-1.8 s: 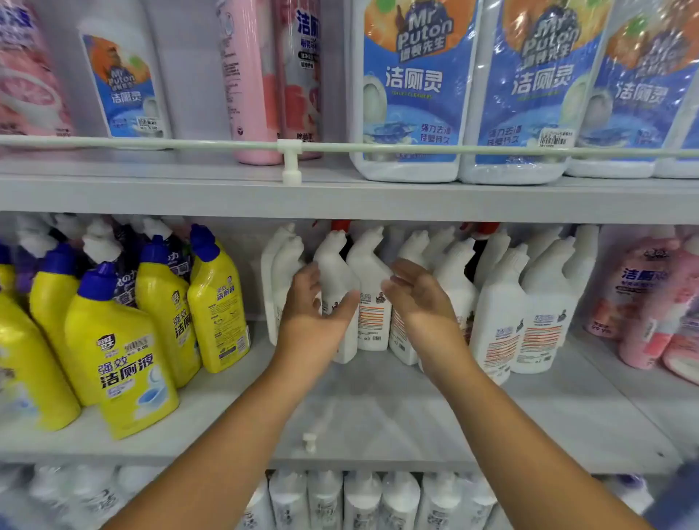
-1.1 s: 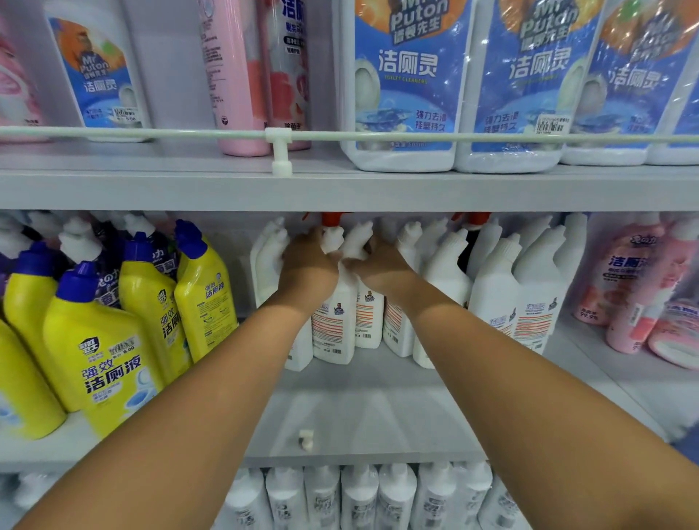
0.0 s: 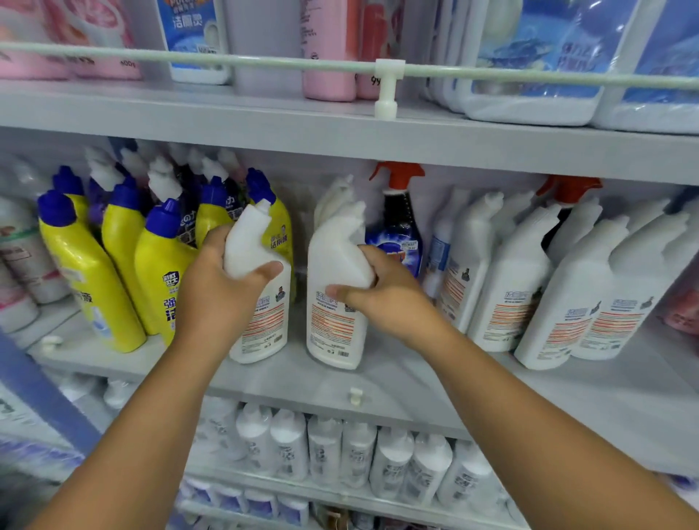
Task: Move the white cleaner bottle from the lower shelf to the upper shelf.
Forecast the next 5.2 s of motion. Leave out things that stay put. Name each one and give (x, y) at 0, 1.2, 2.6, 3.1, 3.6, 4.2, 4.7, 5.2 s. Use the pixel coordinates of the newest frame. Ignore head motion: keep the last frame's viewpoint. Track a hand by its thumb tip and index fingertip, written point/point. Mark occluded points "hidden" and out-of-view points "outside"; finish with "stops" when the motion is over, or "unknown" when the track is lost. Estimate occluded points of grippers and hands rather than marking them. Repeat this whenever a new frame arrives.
white angled-neck cleaner bottle: (260, 290) (275, 301) stops
white angled-neck cleaner bottle: hidden hidden (631, 281) (584, 275) (676, 323) outside stops
white angled-neck cleaner bottle: (628, 293) (628, 293) (628, 293) (637, 288) outside outside stops
blue spray bottle with red trigger: (395, 232) (401, 253) (405, 319) (405, 319) (405, 319) (405, 319) (419, 318) (419, 317)
blue spray bottle with red trigger: (562, 208) (562, 208) (562, 208) (562, 208) (562, 208) (562, 208) (543, 263) (547, 274)
left hand: (278, 259)/(247, 228) (423, 210)/(399, 211) (616, 295)/(594, 274) (602, 268)/(579, 239) (689, 306)/(652, 268) (629, 329)/(642, 300) (460, 280)/(418, 267) (460, 285)/(420, 281)
right hand: (327, 290)/(342, 257) (580, 272)/(606, 254) (634, 269)/(642, 262) (602, 268)/(628, 261) (688, 284)/outside (644, 265)/(646, 243) (543, 222)/(557, 217) (538, 234)/(564, 225)

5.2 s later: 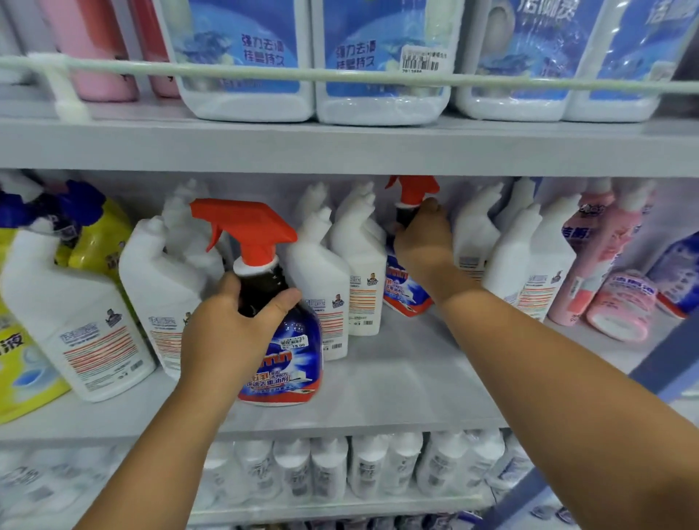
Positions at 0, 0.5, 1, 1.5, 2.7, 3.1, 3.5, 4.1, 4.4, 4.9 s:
blue spray bottle with red trigger: (273, 322) (312, 338) (362, 377) (611, 512) (678, 313) (652, 314) (640, 327) stops
blue spray bottle with red trigger: (411, 260) (438, 323) (513, 379) outside outside outside stops
left hand: (294, 286)/(262, 286) (347, 313)/(321, 303) (397, 367)/(388, 352) outside outside outside outside outside outside outside
right hand: (398, 223)/(422, 211) (432, 292)/(446, 275) (517, 355)/(527, 340) outside outside outside outside outside outside outside

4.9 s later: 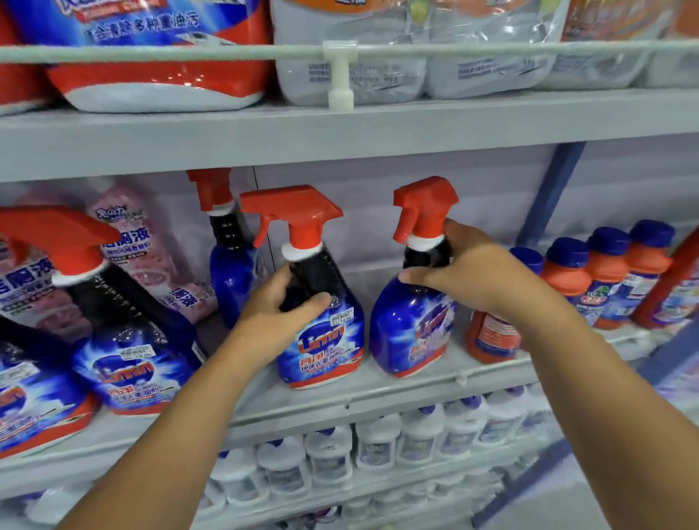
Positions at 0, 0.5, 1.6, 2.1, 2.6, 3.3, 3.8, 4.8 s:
blue spray bottle with red trigger: (24, 382) (24, 382) (24, 382) (24, 382) (24, 382) (15, 363) (150, 339) (158, 325)
blue spray bottle with red trigger: (126, 333) (126, 333) (126, 333) (126, 333) (126, 333) (126, 332) (237, 295) (272, 281)
blue spray bottle with red trigger: (317, 306) (330, 307) (338, 312) (349, 320) stops
blue spray bottle with red trigger: (415, 295) (427, 297) (438, 297) (441, 310) stops
pink cleaner bottle: (189, 301) (189, 301) (189, 301) (189, 301) (189, 301) (189, 301) (189, 301) (173, 317)
left hand: (333, 300)/(324, 277) (346, 299)/(338, 281) (354, 306)/(347, 291) (302, 327)/(284, 288) (57, 352)/(24, 330) outside (136, 327)/(114, 298) (149, 346)/(136, 330)
right hand: (401, 276)/(414, 249) (409, 271)/(434, 249) (424, 273)/(447, 252) (458, 284)/(468, 261) (169, 313)/(181, 289) (99, 301)/(120, 273) (222, 263)/(230, 248) (48, 340)/(12, 325)

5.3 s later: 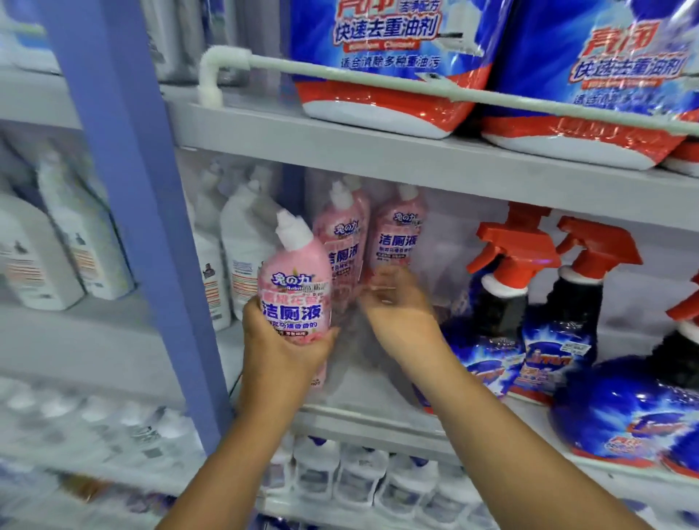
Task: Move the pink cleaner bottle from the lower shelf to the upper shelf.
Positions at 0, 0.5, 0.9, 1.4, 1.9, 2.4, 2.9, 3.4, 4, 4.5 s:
pink cleaner bottle: (297, 301) (290, 287) (318, 321) outside outside (21, 241) (14, 247) stops
pink cleaner bottle: (340, 246) (347, 248) (401, 264) (246, 443) (38, 341) (105, 246) (110, 238) stops
pink cleaner bottle: (359, 208) (359, 208) (359, 208) (359, 208) (359, 208) (359, 208) (359, 208) (359, 208) (359, 208) (343, 235)
left hand: (341, 330)/(278, 304) (321, 322)/(264, 294) (370, 380)/(284, 306) (79, 529)/outside outside (55, 284)/outside (37, 311)/outside (113, 423)/(97, 368) (358, 309)/(332, 296) (366, 249)/(323, 244)
right hand: (359, 291)/(363, 275) (307, 282)/(343, 252) (347, 314)/(383, 271) outside/(239, 397) outside/(65, 302) (47, 287)/(128, 251) (37, 306)/(131, 272) (78, 450)/(169, 367) (381, 306)/(398, 301) (372, 233)/(414, 235)

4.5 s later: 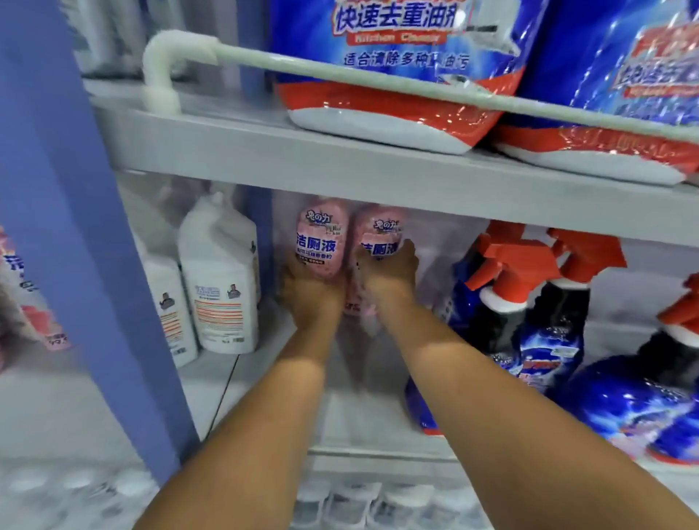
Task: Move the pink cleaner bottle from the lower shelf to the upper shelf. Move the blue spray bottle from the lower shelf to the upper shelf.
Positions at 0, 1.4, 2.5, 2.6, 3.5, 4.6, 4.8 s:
pink cleaner bottle: (320, 246) (343, 517) outside outside outside hidden hidden
pink cleaner bottle: (375, 254) outside outside outside outside hidden hidden
left hand: (346, 259)/(297, 255) outside/(329, 464) outside outside outside (447, 456)/(418, 391) (470, 378)/(438, 321)
right hand: (353, 243)/(395, 242) outside/(518, 468) outside outside outside/(40, 303) (518, 515)/(555, 455) (551, 424)/(579, 382)

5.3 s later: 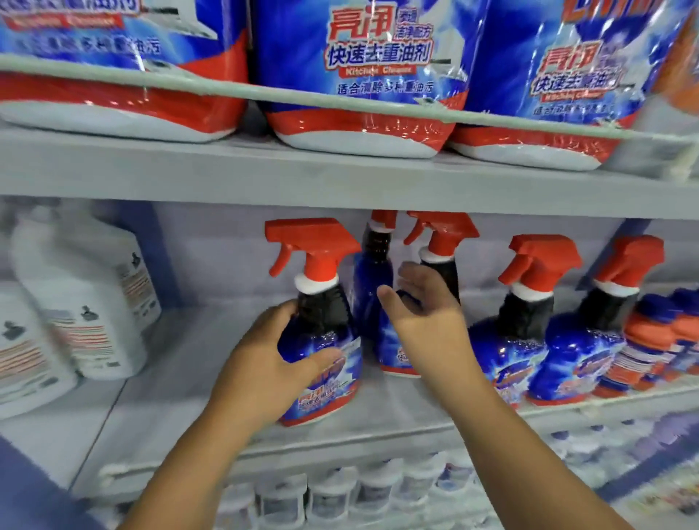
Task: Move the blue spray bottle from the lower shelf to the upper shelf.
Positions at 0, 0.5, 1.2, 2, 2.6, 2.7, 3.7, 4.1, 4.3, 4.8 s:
blue spray bottle with red trigger: (319, 341) (211, 334) (166, 338) (158, 343) stops
blue spray bottle with red trigger: (421, 306) (421, 306) (421, 306) (393, 316) (408, 338) stops
blue spray bottle with red trigger: (371, 279) (366, 282) (285, 331) (291, 338) (309, 349) stops
left hand: (333, 352)/(312, 301) (227, 349)/(216, 303) (166, 353)/(143, 315) (304, 313)/(286, 296) (310, 328)/(315, 306) (312, 329)/(313, 310) (315, 336)/(319, 312) (339, 358)/(328, 349) (457, 342)/(403, 287) (433, 317)/(420, 312)
right hand: (382, 292)/(394, 272) (355, 238)/(372, 233) (255, 306)/(311, 281) (386, 287)/(405, 277) (403, 315)/(420, 299) (403, 316)/(420, 300) (406, 323)/(420, 299) (512, 324)/(506, 321) (536, 318)/(545, 292) (505, 327)/(513, 300)

